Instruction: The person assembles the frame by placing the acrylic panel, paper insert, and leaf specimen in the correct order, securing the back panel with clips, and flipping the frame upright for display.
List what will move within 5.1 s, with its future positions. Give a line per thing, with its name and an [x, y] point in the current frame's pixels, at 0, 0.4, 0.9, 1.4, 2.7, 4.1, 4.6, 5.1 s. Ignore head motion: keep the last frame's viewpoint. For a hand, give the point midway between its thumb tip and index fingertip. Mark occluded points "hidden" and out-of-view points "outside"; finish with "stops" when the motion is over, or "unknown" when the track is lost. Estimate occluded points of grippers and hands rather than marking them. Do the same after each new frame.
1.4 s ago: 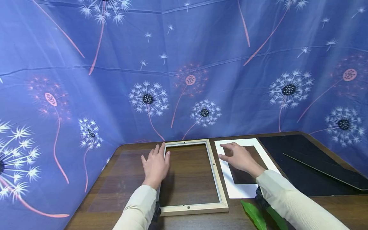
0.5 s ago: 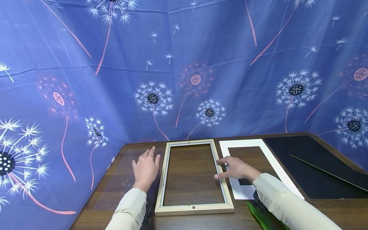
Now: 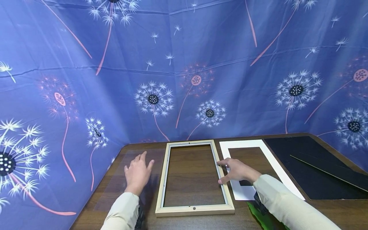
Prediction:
clear acrylic panel: [128, 176] [128, 176] [128, 176] [128, 176] [131, 176] hidden hidden [138, 156]
left hand: [151, 158] [144, 162] [136, 167] [127, 177] [118, 186] unknown

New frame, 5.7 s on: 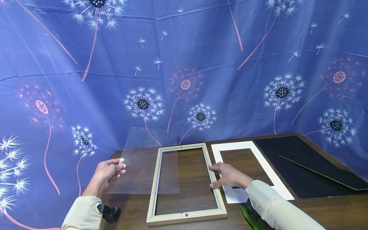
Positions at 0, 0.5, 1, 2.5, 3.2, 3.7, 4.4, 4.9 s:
clear acrylic panel: [149, 157] [164, 159] [175, 165] [184, 176] [185, 177] stops
left hand: [124, 164] [140, 166] [150, 171] [160, 178] [161, 180] [161, 181] [162, 182] [160, 185]

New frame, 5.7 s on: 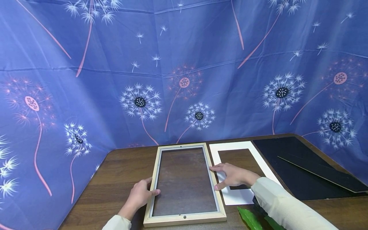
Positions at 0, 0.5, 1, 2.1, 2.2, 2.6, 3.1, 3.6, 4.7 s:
right hand: [216, 181] [217, 180] [217, 180] [224, 174] [226, 173] [234, 173] [244, 181] [252, 194] [263, 224]

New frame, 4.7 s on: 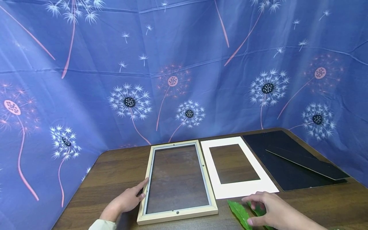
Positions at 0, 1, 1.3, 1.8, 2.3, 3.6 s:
bright green leaf: [240, 215] [238, 214] [238, 214] [235, 214] [231, 216] [232, 213]
right hand: [250, 215] [252, 225] [252, 228] outside outside [250, 203]

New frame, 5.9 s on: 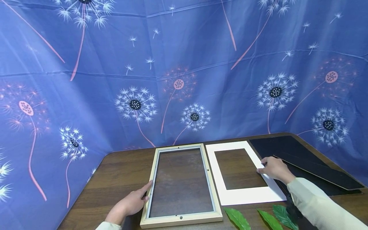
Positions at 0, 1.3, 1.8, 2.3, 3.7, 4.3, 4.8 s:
white paper mat insert: [239, 170] hidden hidden [238, 167] [214, 161] [200, 169] [193, 170]

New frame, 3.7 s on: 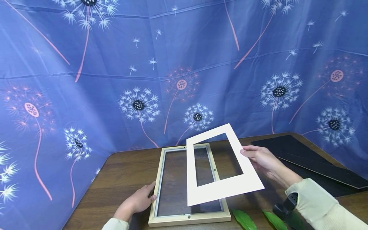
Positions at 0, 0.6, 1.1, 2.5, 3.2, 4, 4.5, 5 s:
white paper mat insert: [217, 161] [203, 169] [196, 171] [187, 176] stops
right hand: [246, 151] [230, 157] [223, 160] [213, 168] [216, 171] [218, 172] [228, 170] [241, 180]

